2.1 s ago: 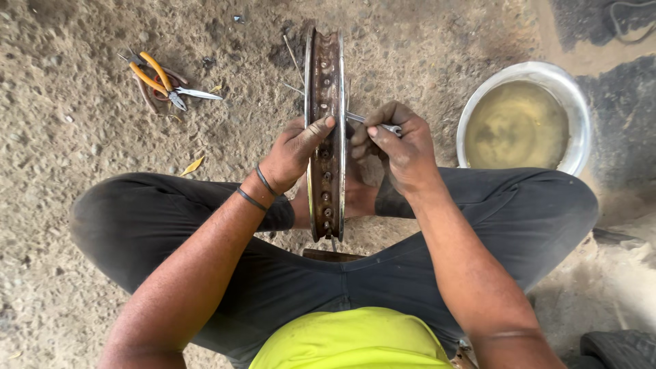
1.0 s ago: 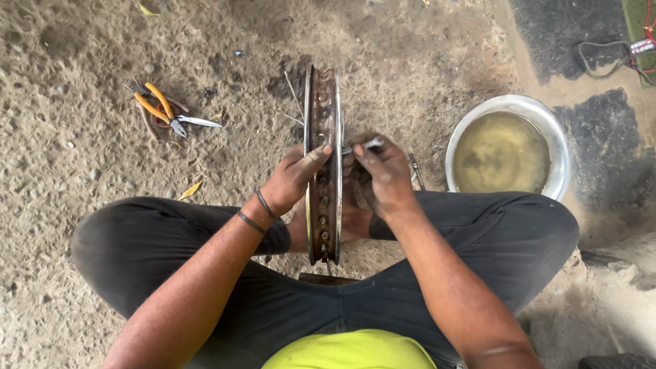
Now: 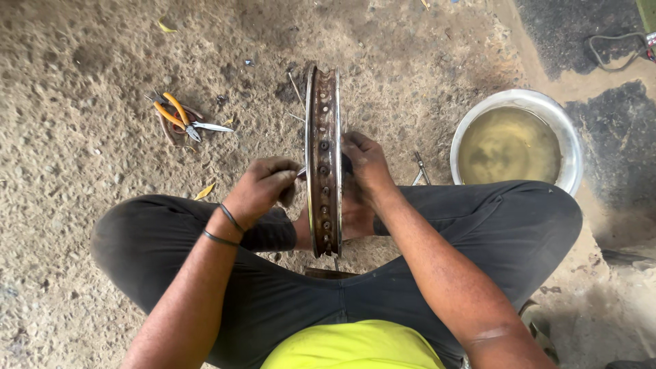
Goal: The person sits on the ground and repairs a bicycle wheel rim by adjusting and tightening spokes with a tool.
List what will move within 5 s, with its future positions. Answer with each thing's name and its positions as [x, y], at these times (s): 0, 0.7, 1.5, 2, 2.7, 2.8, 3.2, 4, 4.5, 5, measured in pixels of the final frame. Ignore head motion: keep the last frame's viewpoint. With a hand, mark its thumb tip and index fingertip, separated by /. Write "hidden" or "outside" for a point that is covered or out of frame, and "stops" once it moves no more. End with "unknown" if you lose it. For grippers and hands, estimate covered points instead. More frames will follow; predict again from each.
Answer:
small silver spanner: [298, 172] [384, 148] [360, 146] [356, 165] [360, 159] [360, 158] [334, 156] [287, 153] [327, 153] [367, 152]
left hand: [293, 169]/[302, 175] [310, 133]/[295, 125] [325, 146]/[326, 162] [320, 145]/[317, 171] [322, 145]/[332, 155] [323, 144]/[333, 153] [330, 141]/[330, 121] [282, 152]/[292, 153] [302, 172]/[309, 161] [300, 125]/[309, 137]
right hand: [342, 143]/[339, 138] [373, 142]/[365, 134] [354, 156]/[348, 140] [361, 159]/[351, 161] [352, 156]/[356, 152] [353, 157]/[353, 150] [334, 138]/[325, 139] [352, 141]/[349, 146] [336, 169]/[336, 151] [366, 147]/[363, 148]

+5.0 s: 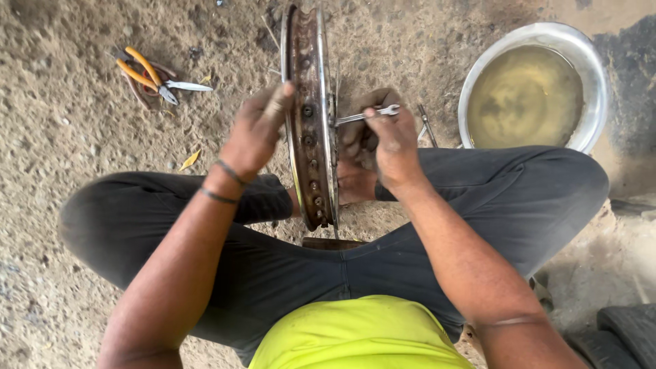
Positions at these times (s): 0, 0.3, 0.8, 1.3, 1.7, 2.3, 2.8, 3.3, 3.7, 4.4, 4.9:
small silver spanner: [368, 115] [354, 116] [354, 141] [314, 147] [283, 151] [357, 116] [340, 123] [345, 123] [353, 87] [308, 116] [280, 134]
left hand: [287, 85]/[299, 98] [307, 104]/[306, 126] [316, 102]/[327, 118] [323, 106]/[299, 111] [284, 138]/[301, 141] [335, 147]/[341, 136] [314, 104]/[313, 110] [315, 105]/[321, 119] [315, 105]/[327, 112] [323, 103]/[303, 97] [267, 138]/[280, 137]
right hand: [367, 109]/[363, 109] [345, 117]/[347, 117] [336, 135]/[339, 129] [322, 101]/[313, 101] [333, 109]/[327, 110] [355, 132]/[343, 125] [337, 125]/[325, 112] [348, 122]/[353, 115] [347, 96]/[345, 90] [324, 98]/[316, 105] [337, 98]/[331, 102]

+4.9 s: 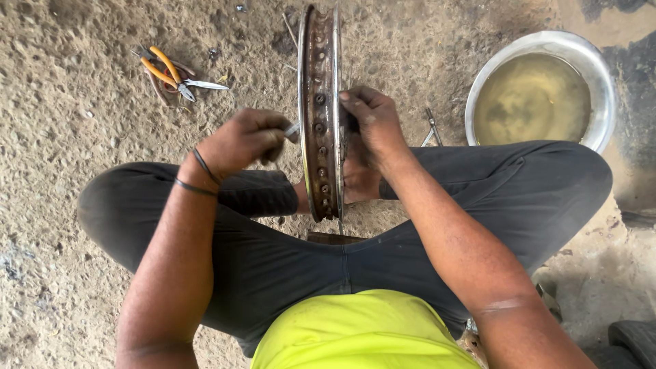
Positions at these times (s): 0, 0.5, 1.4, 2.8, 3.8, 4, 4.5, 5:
small silver spanner: [290, 130] [372, 109] [348, 126] [287, 114] [342, 111] [355, 110] [370, 101] [337, 88]
left hand: [278, 133]/[290, 134] [339, 132]/[342, 120] [322, 99]/[333, 115] [270, 118]/[285, 116] [325, 99]/[324, 125] [327, 103]/[334, 122] [324, 108]/[334, 111] [330, 105]/[332, 79]
right hand: [345, 98]/[340, 102] [366, 110]/[353, 111] [352, 138]/[359, 131] [353, 91]/[348, 100] [351, 130]/[341, 109] [355, 123]/[352, 108] [367, 103]/[367, 100] [352, 87]/[345, 77]

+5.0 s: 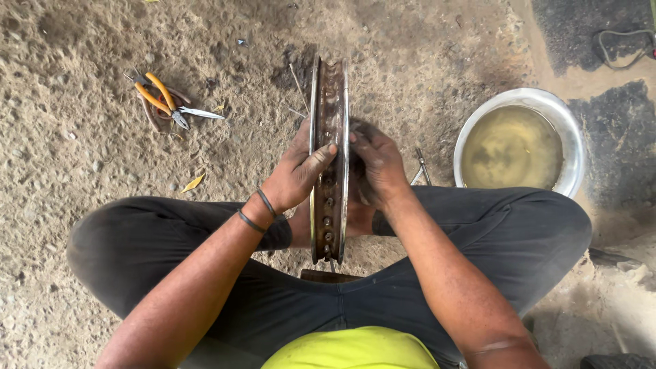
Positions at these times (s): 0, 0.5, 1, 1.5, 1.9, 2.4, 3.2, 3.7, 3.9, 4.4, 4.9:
small silver spanner: [339, 140] [305, 126] [267, 111] [361, 162] [360, 167] [357, 174] [319, 191] [295, 201] [288, 178] [365, 170] [351, 168]
left hand: [330, 152]/[331, 127] [317, 173]/[314, 195] [271, 134]/[277, 134] [321, 143]/[310, 135] [331, 149]/[323, 171] [323, 149]/[332, 156] [341, 153]/[337, 127] [309, 178]/[314, 179] [285, 183]/[295, 178] [342, 188]/[340, 179] [322, 145]/[317, 159]
right hand: [350, 136]/[343, 124] [346, 140]/[339, 136] [367, 147]/[362, 151] [365, 168]/[357, 157] [350, 175]/[339, 166] [364, 192]/[365, 182] [334, 146]/[328, 148] [346, 152]/[339, 145] [356, 140]/[349, 135] [361, 181]/[351, 172] [359, 171]/[351, 159]

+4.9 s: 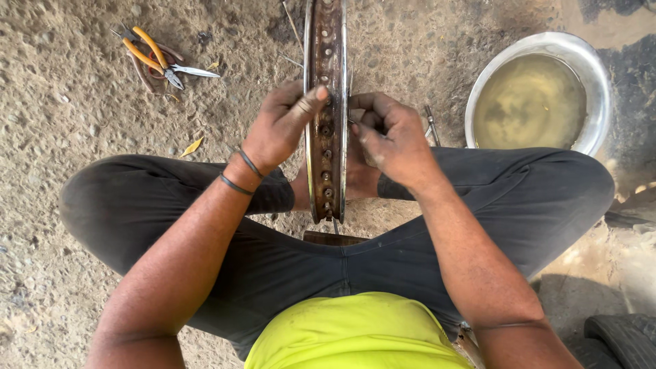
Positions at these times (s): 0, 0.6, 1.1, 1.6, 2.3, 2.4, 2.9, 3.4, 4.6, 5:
rusty spoked wheel rim: [326, 109] [329, 110] [329, 112] [329, 110] [327, 113] [330, 113] [338, 114] [356, 105] [360, 99] [355, 99]
small silver spanner: [353, 122] [373, 94] [327, 114] [288, 130] [374, 99] [373, 100] [371, 105] hidden hidden hidden
left hand: [320, 95]/[316, 113] [331, 97]/[341, 105] [327, 126]/[304, 126] [278, 137]/[291, 136] [329, 81]/[306, 67] [333, 82]/[311, 67] [344, 97]/[352, 90] [358, 89]/[385, 65] [384, 52]/[370, 24] [361, 80]/[361, 105]
right hand: [361, 125]/[352, 112] [366, 97]/[368, 86] [340, 92]/[331, 86] [358, 85]/[354, 92] [383, 104]/[372, 98] [366, 118]/[354, 105] [366, 110]/[355, 104] [380, 104]/[374, 95] [380, 53]/[365, 52] [384, 70]/[374, 69]

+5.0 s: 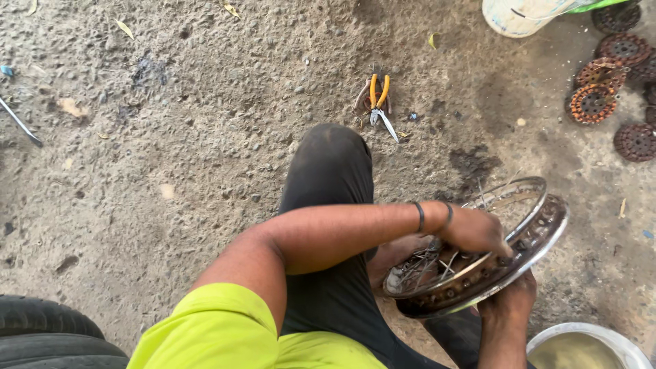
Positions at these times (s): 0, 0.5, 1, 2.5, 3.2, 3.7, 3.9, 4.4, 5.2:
small silver spanner: hidden hidden hidden [518, 271] [522, 271] [525, 271] [528, 277] [543, 284] [575, 330]
left hand: [515, 255]/[488, 264] [502, 199]/[504, 199] [515, 247]/[520, 239] [515, 254]/[525, 241] [513, 249]/[528, 232] [513, 248]/[520, 240] [518, 249]/[518, 233] [511, 247]/[520, 233] [526, 242]/[529, 231]
right hand: [511, 258]/[503, 249] [548, 265]/[540, 262] [552, 280]/[538, 268] [523, 270]/[519, 265] [528, 271]/[525, 267] [532, 274]/[531, 268] [539, 273]/[534, 264] [532, 279]/[531, 272] [574, 299]/[577, 276]

